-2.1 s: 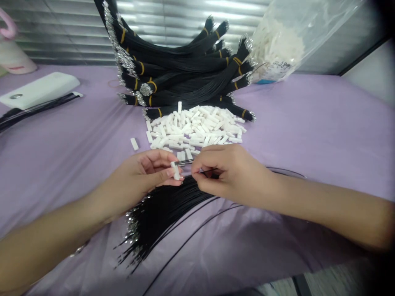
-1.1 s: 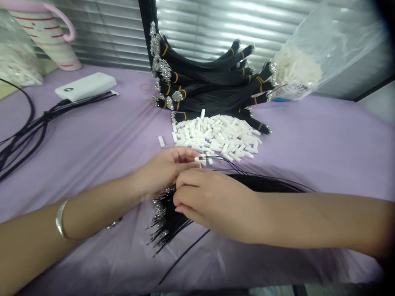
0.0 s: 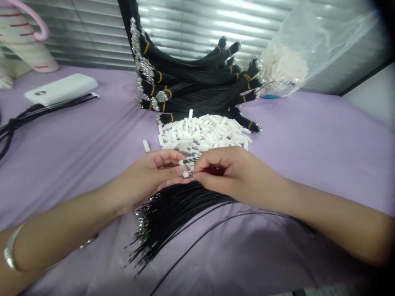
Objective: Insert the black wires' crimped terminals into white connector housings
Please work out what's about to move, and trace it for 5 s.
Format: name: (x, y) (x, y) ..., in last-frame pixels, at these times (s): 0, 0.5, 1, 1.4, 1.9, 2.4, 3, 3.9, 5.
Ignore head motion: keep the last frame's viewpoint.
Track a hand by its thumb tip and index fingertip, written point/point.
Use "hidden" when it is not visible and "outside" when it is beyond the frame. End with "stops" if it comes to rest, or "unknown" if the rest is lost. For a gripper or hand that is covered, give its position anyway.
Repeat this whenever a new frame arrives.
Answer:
white connector housing with black wires: (184, 169) (184, 170) (185, 172) (184, 171) (185, 171) (185, 173) (184, 173) (203, 125) hidden
left hand: (187, 169)/(186, 160) (189, 172)/(186, 162) (191, 175)/(189, 165) (190, 172)/(188, 163) (190, 173)/(189, 163) (193, 175)/(190, 167) (193, 173)/(188, 167) (191, 177)/(183, 139) (214, 213)/(216, 178)
right hand: (198, 179)/(197, 186) (206, 175)/(211, 183) (202, 178)/(205, 185) (203, 170)/(207, 179) (199, 176)/(205, 185) (193, 180)/(198, 189) (197, 174)/(199, 180) (210, 143)/(212, 153) unknown

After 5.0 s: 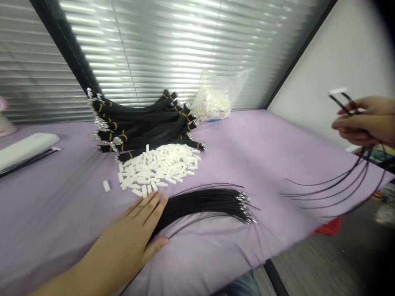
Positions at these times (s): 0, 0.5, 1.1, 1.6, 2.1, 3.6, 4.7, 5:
white connector housing with black wires: hidden (130, 177) (126, 184) (130, 184) (131, 185) (136, 196) (145, 215) (146, 216)
left hand: (166, 232)/(166, 199) (134, 182)/(134, 176) (135, 185)/(134, 183) (134, 185)/(135, 182) (135, 186)/(135, 183) (142, 197)/(142, 195) (153, 216)/(152, 210) (154, 216)/(154, 210)

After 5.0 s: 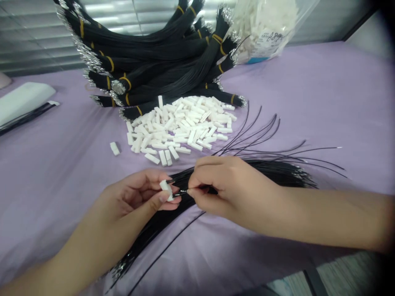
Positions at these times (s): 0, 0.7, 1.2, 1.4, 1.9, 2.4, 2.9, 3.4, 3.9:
black wire with crimped terminals: (185, 192) (179, 190) (176, 192) (174, 192) (177, 193) (174, 195) (177, 193) (173, 194) (173, 196)
right hand: (198, 192)/(199, 200) (191, 190)/(201, 200) (182, 191)/(187, 199) (180, 192)/(187, 200) (185, 195)/(191, 199) (184, 197)/(189, 202) (187, 195)/(191, 199) (179, 195)/(186, 203) (177, 198)/(184, 205)

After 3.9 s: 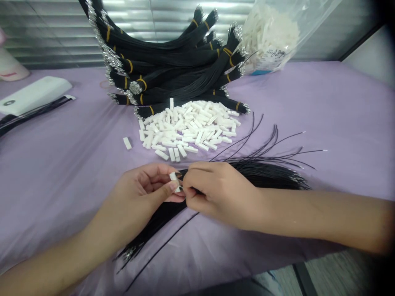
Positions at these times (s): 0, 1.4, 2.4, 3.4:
white connector housing with black wires: (175, 182) (174, 180) (174, 180) (163, 163)
left hand: (186, 184)/(183, 181) (183, 181)/(182, 174) (182, 181)/(182, 173) (161, 167)/(165, 155)
right hand: (186, 189)/(191, 196) (192, 183)/(194, 186) (194, 184)/(196, 188) (99, 187)/(107, 182)

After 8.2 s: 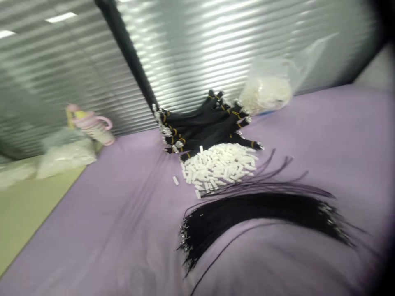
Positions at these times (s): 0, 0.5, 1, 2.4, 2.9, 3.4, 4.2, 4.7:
white connector housing with black wires: (198, 194) (198, 194) (198, 194) (197, 182) (198, 188) (200, 197) stops
black wire with crimped terminals: hidden hidden hidden (187, 216) (199, 198) (211, 195) stops

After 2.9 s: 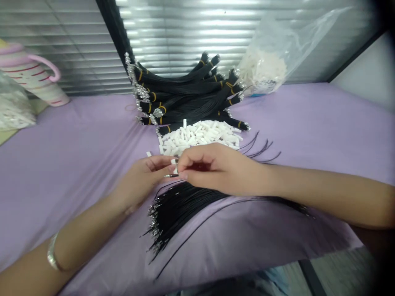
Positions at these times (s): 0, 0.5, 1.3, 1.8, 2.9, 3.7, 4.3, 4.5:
white connector housing with black wires: (175, 166) (175, 176) stops
black wire with crimped terminals: (174, 175) (189, 174) (187, 171) stops
left hand: (182, 172)/(181, 165) (183, 176)/(181, 170) (185, 178)/(188, 176) (187, 179)/(190, 176) (186, 179)/(190, 177) (186, 175)/(189, 175) stops
right hand: (184, 178)/(185, 182) (198, 175)/(202, 180) (196, 171)/(199, 177) (195, 171)/(200, 177) (195, 170)/(200, 176) (192, 170)/(194, 175) stops

